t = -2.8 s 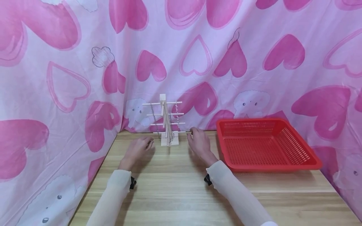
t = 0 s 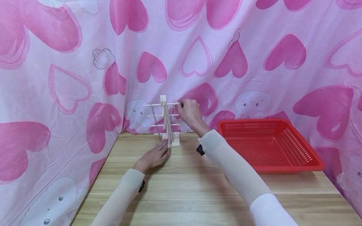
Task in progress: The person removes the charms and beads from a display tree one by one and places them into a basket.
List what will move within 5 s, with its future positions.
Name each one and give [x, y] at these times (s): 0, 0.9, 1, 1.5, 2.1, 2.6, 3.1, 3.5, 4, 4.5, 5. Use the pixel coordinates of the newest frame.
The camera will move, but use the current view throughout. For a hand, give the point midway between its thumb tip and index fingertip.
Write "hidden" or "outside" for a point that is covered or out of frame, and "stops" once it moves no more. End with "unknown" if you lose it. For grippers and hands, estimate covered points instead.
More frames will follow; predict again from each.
white beaded bracelet: [175, 115] [181, 112] [182, 111] [186, 110] [190, 109] [193, 107] [202, 105] [209, 103] [215, 101] [224, 99] [231, 98]
right hand: [179, 107] [187, 104] [189, 103] [192, 101] [194, 96] [198, 95] [206, 91] [213, 89] [221, 86] [231, 82] [238, 80]

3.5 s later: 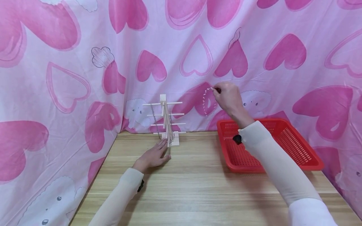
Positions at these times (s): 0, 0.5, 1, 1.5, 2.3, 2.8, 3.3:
white beaded bracelet: [209, 102] [215, 101] [224, 99] [231, 97] [238, 105] [238, 112] [238, 122]
right hand: [213, 88] [222, 85] [232, 82] [239, 80] [246, 89] [248, 98] [246, 110]

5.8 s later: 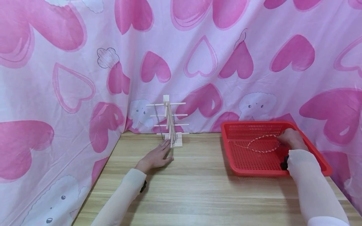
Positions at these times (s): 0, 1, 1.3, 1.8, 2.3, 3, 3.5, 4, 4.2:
right hand: [274, 137] [275, 134] [261, 124] [234, 120] [206, 123] [180, 120] [174, 120] stops

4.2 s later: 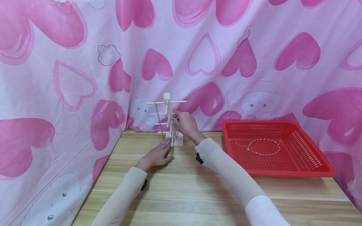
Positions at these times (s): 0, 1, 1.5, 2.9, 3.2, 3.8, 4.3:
silver chain with charm: [175, 129] [176, 129] [176, 129] [194, 123] [195, 122] [202, 119] [214, 117]
right hand: [173, 119] [174, 117] [175, 118] [193, 107] [195, 106] [202, 102] [214, 100]

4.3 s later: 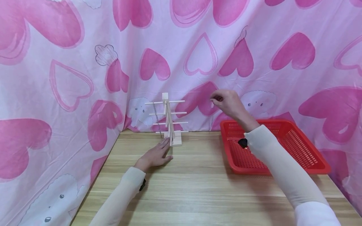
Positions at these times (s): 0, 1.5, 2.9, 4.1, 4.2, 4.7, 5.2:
silver chain with charm: [212, 116] [239, 112] [262, 125] [263, 139] [263, 139] [263, 141] [261, 144]
right hand: [212, 100] [243, 91] [270, 107] [271, 126] [270, 127] [270, 131] [267, 133]

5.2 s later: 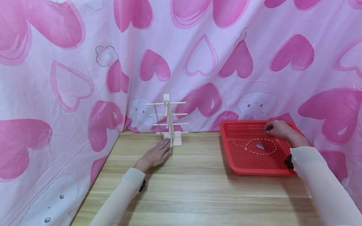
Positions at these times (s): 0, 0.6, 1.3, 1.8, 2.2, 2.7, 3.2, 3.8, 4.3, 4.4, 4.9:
right hand: [267, 134] [259, 128] [230, 117] [201, 111] [183, 109] [170, 107] [167, 106] stops

